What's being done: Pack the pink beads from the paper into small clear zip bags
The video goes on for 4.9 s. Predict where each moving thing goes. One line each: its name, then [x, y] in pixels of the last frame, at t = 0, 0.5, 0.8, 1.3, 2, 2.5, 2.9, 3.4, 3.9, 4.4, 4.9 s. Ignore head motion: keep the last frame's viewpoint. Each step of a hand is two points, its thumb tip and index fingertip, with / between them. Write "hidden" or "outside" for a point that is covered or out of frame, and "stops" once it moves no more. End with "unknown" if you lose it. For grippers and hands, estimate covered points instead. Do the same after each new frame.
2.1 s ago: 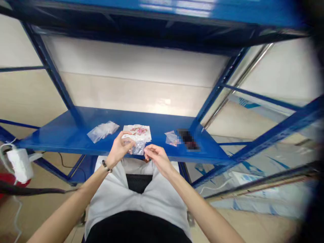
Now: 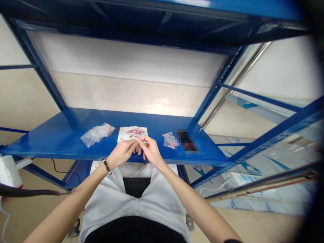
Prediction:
small clear zip bag: [138, 144] [137, 144] [138, 145] [140, 142] [138, 142] [138, 140] [140, 139] [136, 132] [141, 123] stops
left hand: [138, 144]/[139, 151] [138, 143]/[139, 151] [138, 145]/[138, 152] [142, 141]/[141, 148] [137, 142]/[136, 146] [131, 142]/[131, 145] [133, 142]/[133, 146] [130, 130]/[130, 133] [142, 152]/[146, 143] [147, 155]/[151, 146] [143, 155]/[148, 146]
right hand: [139, 141]/[138, 144] [139, 140]/[138, 142] [139, 142]/[139, 144] [141, 137]/[140, 141] [140, 142]/[138, 143] [144, 144]/[145, 144] [142, 143]/[143, 137] [144, 134]/[142, 134] [147, 123]/[147, 124] [143, 123]/[142, 123] [143, 121]/[142, 122]

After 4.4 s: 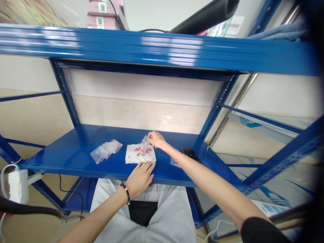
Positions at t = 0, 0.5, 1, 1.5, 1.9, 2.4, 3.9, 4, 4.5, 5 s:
small clear zip bag: [146, 141] [145, 141] [146, 138] [157, 144] [162, 146] stops
left hand: [153, 175]/[157, 165] [149, 174]/[155, 165] [129, 160]/[130, 159] [130, 157]/[132, 158] [129, 157]/[130, 157] [130, 157]/[130, 159] [129, 154]/[132, 154] [132, 161]/[137, 160] [144, 174]/[149, 166] [145, 177]/[149, 167]
right hand: [148, 140]/[148, 141] [149, 139]/[147, 140] [151, 137]/[151, 137] [162, 145]/[162, 143] [167, 145]/[167, 139] [150, 152]/[147, 151] [154, 156]/[150, 156] [154, 156]/[152, 157] [153, 159]/[154, 161] [149, 153]/[149, 154]

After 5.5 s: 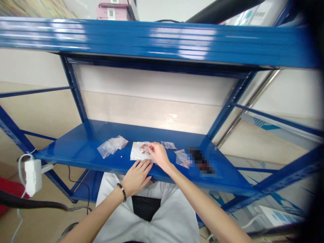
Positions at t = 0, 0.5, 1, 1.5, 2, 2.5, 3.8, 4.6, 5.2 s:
small clear zip bag: [182, 156] [182, 156] [182, 156] [181, 156] [177, 169] [157, 200] [148, 199] [151, 205] [151, 201]
left hand: [152, 177]/[154, 165] [148, 176]/[152, 166] [150, 177]/[155, 166] [149, 177]/[156, 166] [149, 179]/[148, 160] [153, 191]/[152, 197] [149, 192]/[144, 198] [151, 196]/[146, 201] [151, 195]/[149, 201]
right hand: [148, 148]/[147, 150] [123, 155]/[125, 156] [152, 150]/[150, 150] [180, 157]/[182, 156] [173, 163]/[173, 166] [156, 193]/[156, 194] [154, 190]/[152, 191] [148, 191]/[146, 193] [151, 189]/[148, 192]

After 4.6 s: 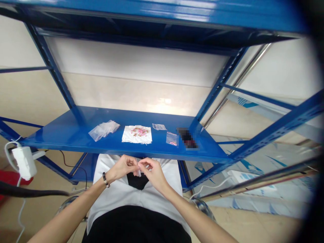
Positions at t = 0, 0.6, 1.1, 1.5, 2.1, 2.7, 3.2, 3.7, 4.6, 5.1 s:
small clear zip bag: [139, 169] [140, 167] [139, 167] [139, 166] [140, 166] [142, 165] [144, 164] [147, 160] [141, 159] [142, 160]
left hand: [142, 166]/[138, 171] [142, 165]/[141, 171] [141, 164]/[139, 169] [138, 167]/[138, 171] [137, 168]/[137, 171] [138, 167]/[136, 171] [141, 170]/[139, 175] [140, 158]/[143, 162] [135, 157]/[138, 157] [135, 155]/[138, 159]
right hand: [140, 163]/[138, 164] [142, 162]/[140, 164] [141, 162]/[139, 164] [143, 167]/[142, 166] [144, 167]/[142, 167] [145, 165]/[144, 163] [150, 165]/[146, 161] [149, 158]/[149, 150] [155, 150]/[150, 147] [149, 155]/[148, 156]

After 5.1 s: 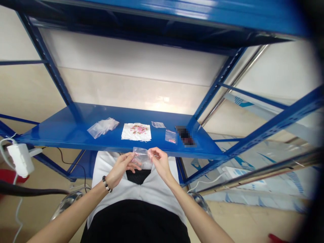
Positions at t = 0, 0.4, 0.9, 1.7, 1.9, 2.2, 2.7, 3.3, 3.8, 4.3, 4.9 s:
small clear zip bag: [142, 157] [142, 157] [143, 158] [140, 163] [140, 165] [141, 166] [141, 167] [140, 168] [139, 164] [130, 150] [133, 156]
left hand: [135, 153]/[138, 157] [135, 153]/[138, 158] [137, 155]/[139, 158] [139, 161]/[144, 161] [138, 166]/[142, 156] [137, 165]/[141, 156] [140, 166]/[142, 157] [138, 166]/[143, 158] [135, 160]/[137, 150] [122, 148]/[124, 145] [125, 149]/[128, 149]
right hand: [149, 152]/[148, 154] [152, 149]/[149, 151] [156, 149]/[148, 146] [146, 158]/[143, 157] [144, 161]/[142, 160] [144, 163]/[142, 160] [145, 161]/[143, 166] [143, 161]/[140, 162] [143, 158]/[139, 161] unknown

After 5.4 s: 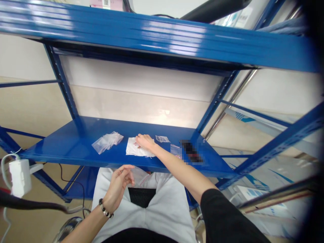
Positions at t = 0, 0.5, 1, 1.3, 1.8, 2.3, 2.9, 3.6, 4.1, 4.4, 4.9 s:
small clear zip bag: [138, 175] [131, 162] [113, 138] [109, 137] hidden hidden hidden hidden hidden hidden hidden
small clear zip bag with pink beads: [176, 151] [176, 151] [176, 151] [176, 151] [174, 152] [171, 153] [149, 180] [145, 182] [149, 190] [149, 188] [147, 184]
left hand: [131, 168]/[134, 168] [123, 160]/[126, 158] [107, 157]/[112, 153] [110, 159]/[113, 155] [125, 168]/[126, 176] [139, 178]/[141, 183] [147, 181]/[150, 189] [139, 174]/[137, 166] [152, 191]/[148, 196] [152, 187]/[149, 193] [148, 184]/[149, 191]
right hand: [138, 144]/[138, 142] [143, 139]/[141, 143] [120, 136]/[122, 129] [112, 133]/[114, 129] [168, 151]/[163, 145] [172, 158]/[169, 160] [152, 175]/[151, 177] [153, 177]/[154, 181] [148, 184]/[147, 188] [149, 182]/[147, 186] [147, 179]/[146, 185]

